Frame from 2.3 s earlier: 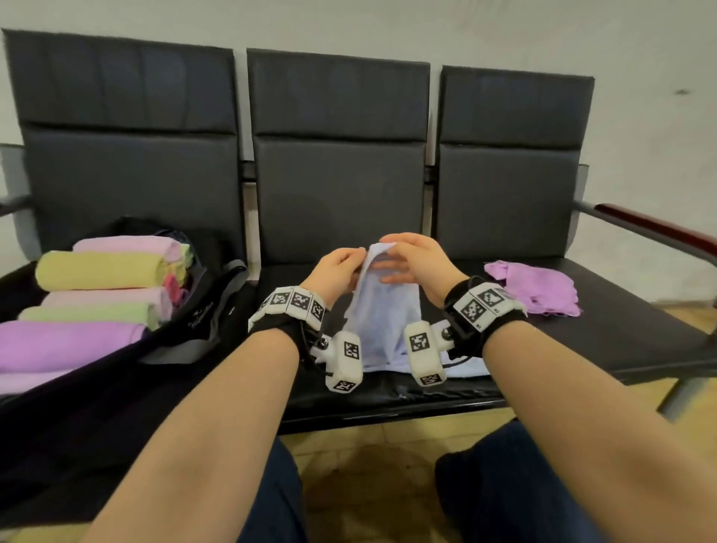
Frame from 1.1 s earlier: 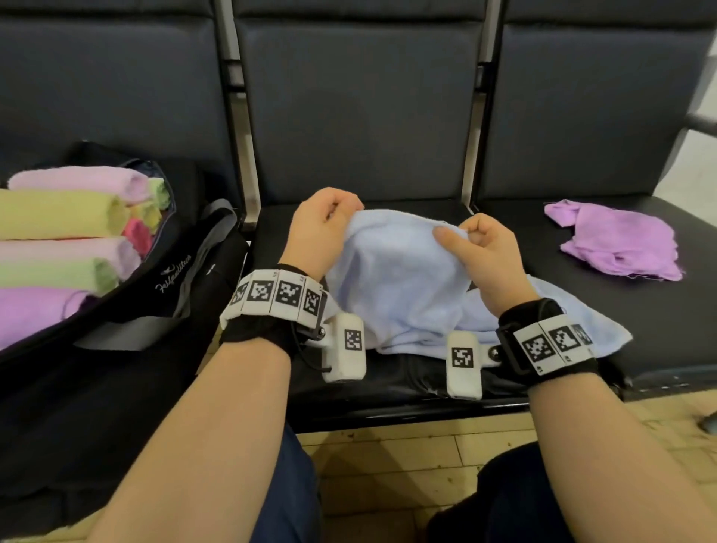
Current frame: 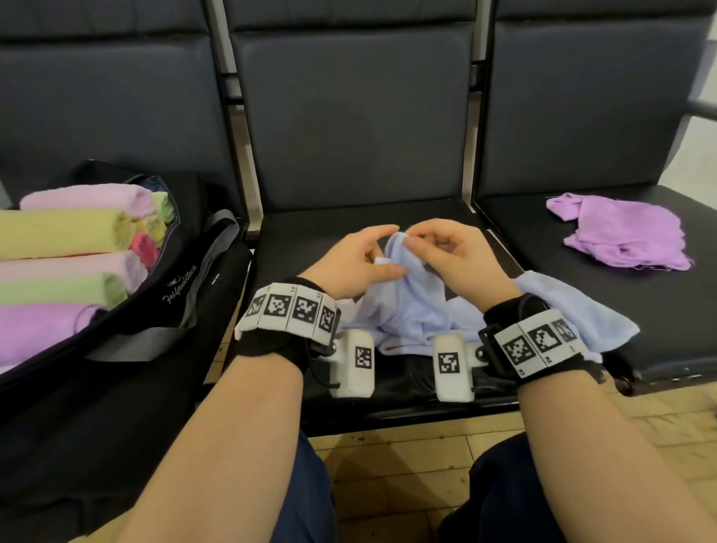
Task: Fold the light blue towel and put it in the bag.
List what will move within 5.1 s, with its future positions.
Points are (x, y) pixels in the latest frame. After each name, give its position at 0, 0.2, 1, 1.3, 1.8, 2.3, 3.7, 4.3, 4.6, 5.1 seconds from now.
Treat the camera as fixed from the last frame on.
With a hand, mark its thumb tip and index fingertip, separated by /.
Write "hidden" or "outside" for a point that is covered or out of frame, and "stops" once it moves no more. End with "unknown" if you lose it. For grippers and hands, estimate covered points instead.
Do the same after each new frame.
light blue towel: (412, 302) (405, 304) (406, 300) (409, 315) (387, 286) (397, 301) (408, 297) (413, 299) (410, 298) (396, 300)
left hand: (404, 268)/(404, 236) (388, 252)/(388, 250) (335, 237)/(321, 216) (395, 263)/(394, 257) (316, 221)/(317, 213) (375, 241)/(379, 242) (385, 233)/(389, 223) (408, 236)/(415, 241) (397, 245)/(405, 237) (383, 243)/(391, 236)
right hand: (410, 241)/(403, 237) (398, 251)/(398, 250) (442, 241)/(433, 244) (393, 250)/(391, 249) (420, 253)/(418, 255) (401, 254)/(398, 251) (416, 233)/(411, 231) (411, 241)/(416, 239) (423, 243)/(412, 233) (402, 265)/(409, 261)

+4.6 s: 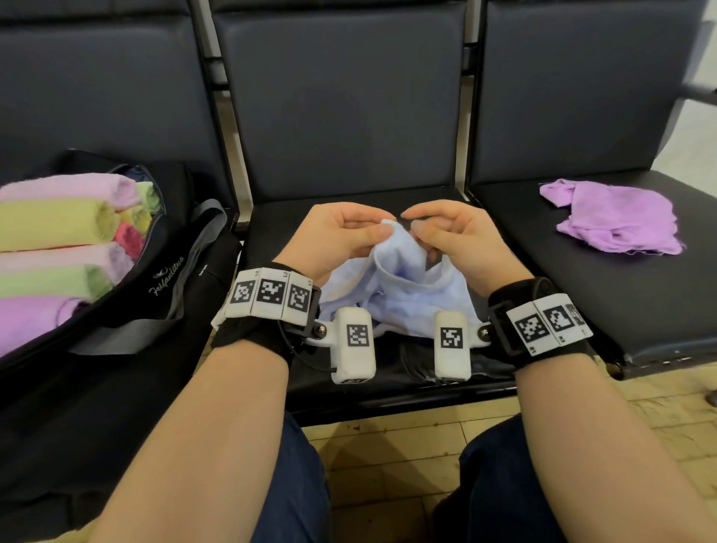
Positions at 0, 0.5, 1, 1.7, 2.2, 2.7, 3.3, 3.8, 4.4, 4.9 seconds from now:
light blue towel: (401, 286) (387, 288) (397, 256) (368, 259) (362, 258) (368, 256) (370, 255) (401, 142) (410, 231) (404, 253)
left hand: (388, 231)/(395, 222) (373, 230)/(381, 222) (318, 186)/(322, 178) (257, 192)/(265, 186) (243, 193)/(246, 187) (252, 191)/(255, 185) (231, 188)/(233, 182) outside (178, 62)/(195, 55) (318, 172)/(317, 172)
right hand: (414, 229)/(403, 218) (393, 252)/(400, 247) (478, 218)/(473, 213) (506, 236)/(492, 226) (504, 235)/(486, 226) (508, 227)/(509, 225) (517, 211)/(518, 205) outside (619, 57)/(632, 74) (481, 152)/(480, 163)

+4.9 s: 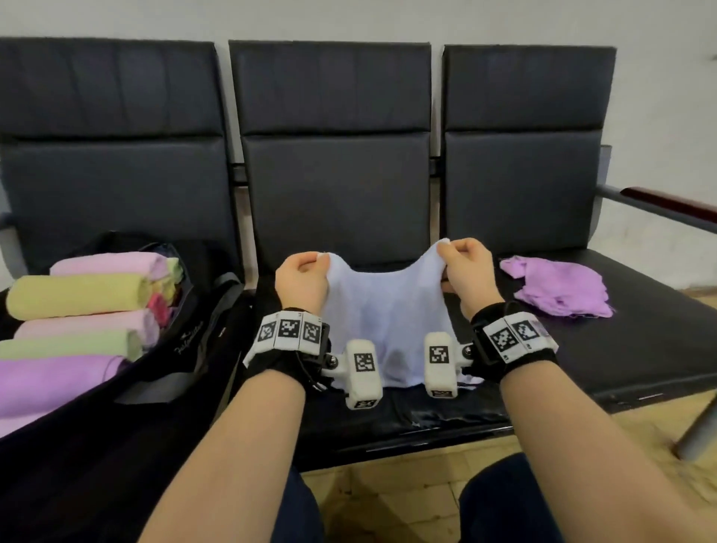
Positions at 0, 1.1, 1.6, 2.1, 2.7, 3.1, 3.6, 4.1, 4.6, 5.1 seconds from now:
light blue towel: (390, 316) (384, 346) (388, 354) (395, 357) (384, 350) (374, 337) (372, 327) (382, 305) (402, 220) (380, 305)
left hand: (325, 256)/(324, 256) (376, 296)/(376, 292) (378, 307)/(375, 303) (384, 314)/(379, 309) (365, 318)/(377, 301) (335, 289)/(348, 271) (304, 276)/(303, 259) (340, 253)/(331, 231) (299, 42)/(275, 10) (304, 114)/(291, 94)
right hand: (442, 243)/(442, 251) (391, 296)/(390, 300) (395, 321)/(381, 316) (401, 327)/(385, 318) (391, 329)/(383, 323) (392, 321)/(409, 322) (408, 299)/(405, 294) (433, 253)/(435, 247) (514, 49)/(512, 42) (459, 117)/(463, 117)

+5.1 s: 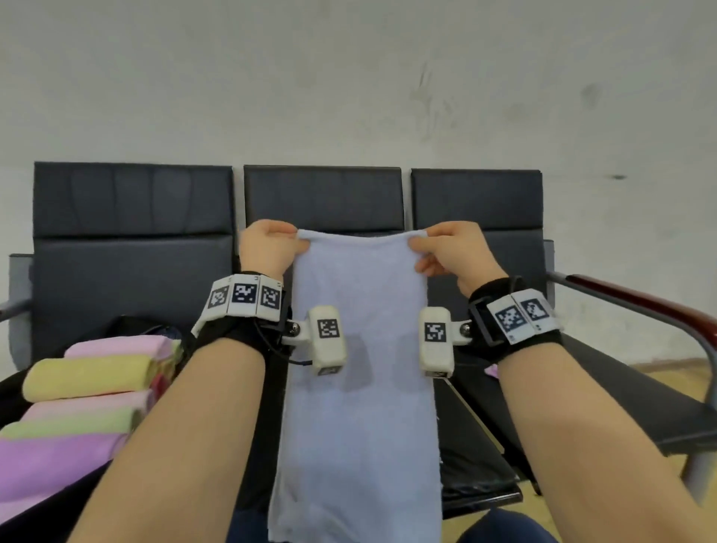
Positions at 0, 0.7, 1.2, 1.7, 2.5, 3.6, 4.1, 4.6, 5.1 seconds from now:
light blue towel: (361, 381) (345, 369) (349, 396) (353, 403) (353, 406) (357, 416) (357, 417) (362, 427) (359, 425)
left hand: (306, 240)/(297, 227) (309, 403)/(311, 390) (309, 446)/(316, 440) (313, 448)/(310, 451) (315, 467)/(324, 449) (321, 444)/(332, 449) (328, 445)/(330, 439) (329, 441)/(339, 434) (328, 466)/(338, 440)
right hand: (412, 244)/(415, 243) (386, 395)/(385, 389) (394, 438)/(396, 430) (399, 437)/(401, 440) (401, 451)/(386, 444) (396, 433)/(386, 440) (395, 429)/(384, 428) (399, 422)/(388, 428) (402, 444)/(387, 427)

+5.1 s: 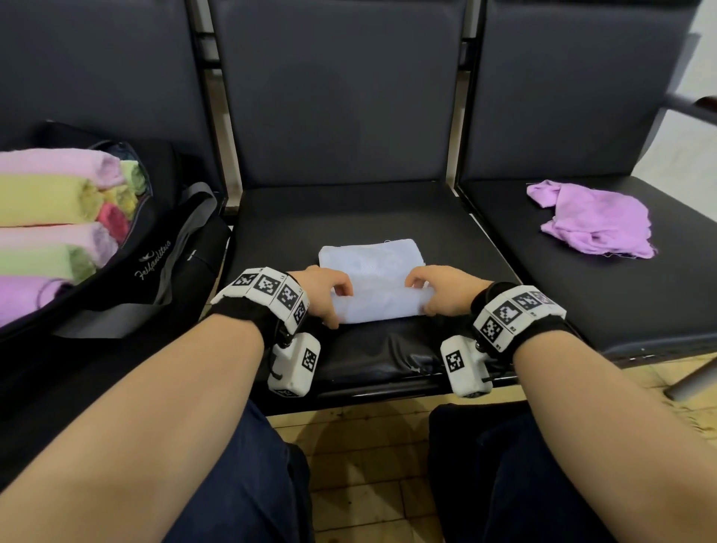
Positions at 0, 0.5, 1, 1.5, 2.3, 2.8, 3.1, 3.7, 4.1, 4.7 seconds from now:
light blue towel: (374, 283) (385, 299) (378, 298) (378, 299) (373, 304) (371, 297) (370, 295) (370, 294) (366, 295) (373, 298)
left hand: (334, 325)/(347, 296) (338, 290)/(346, 292) (356, 299)/(347, 293) (340, 301)/(337, 281) (342, 285)/(344, 282) (338, 292)/(338, 290) (326, 307)/(327, 297) (329, 288)/(333, 282) (332, 270)/(321, 272) (335, 319)/(331, 280)
right hand: (426, 308)/(409, 287) (423, 285)/(421, 283) (420, 308)/(406, 285) (422, 291)/(412, 281) (397, 298)/(402, 294) (401, 300)/(404, 296) (400, 298)/(406, 296) (398, 298)/(408, 300) (398, 302)/(405, 299) (418, 324)/(401, 295)

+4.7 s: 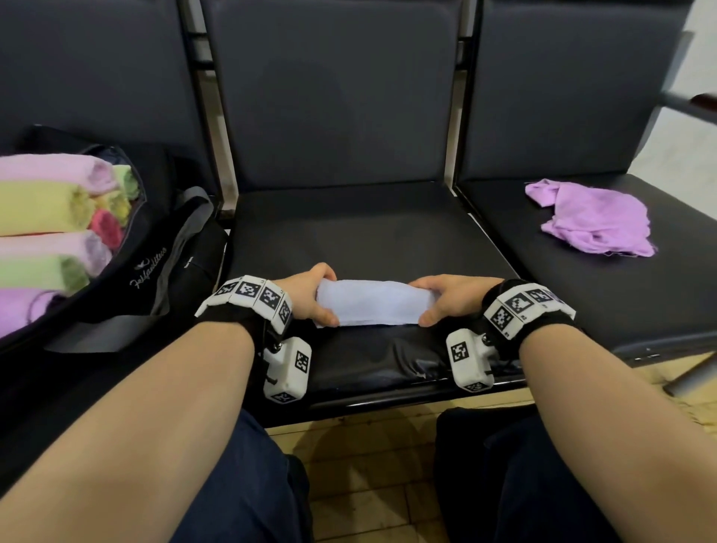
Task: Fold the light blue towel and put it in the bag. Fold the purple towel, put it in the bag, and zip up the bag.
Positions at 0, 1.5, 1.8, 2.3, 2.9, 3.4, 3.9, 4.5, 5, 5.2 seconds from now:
light blue towel: (375, 302) (373, 264) (371, 240) (271, 193) (76, 211) (64, 224) (76, 235) (32, 231) stops
left hand: (337, 324)/(332, 284) (326, 250)/(321, 244) (318, 225)/(315, 234) (144, 147)/(151, 206) outside outside outside (35, 172)/(43, 183) (405, 211)/(379, 206) (488, 217)/(479, 213)
right hand: (422, 327)/(403, 298) (421, 263)/(429, 257) (421, 238)/(426, 230) (293, 182)/(299, 174) (23, 197)/(27, 183) (30, 224)/(19, 211) (29, 226)/(28, 219) (132, 193)/(148, 186) (464, 218)/(463, 207) (546, 230)/(542, 226)

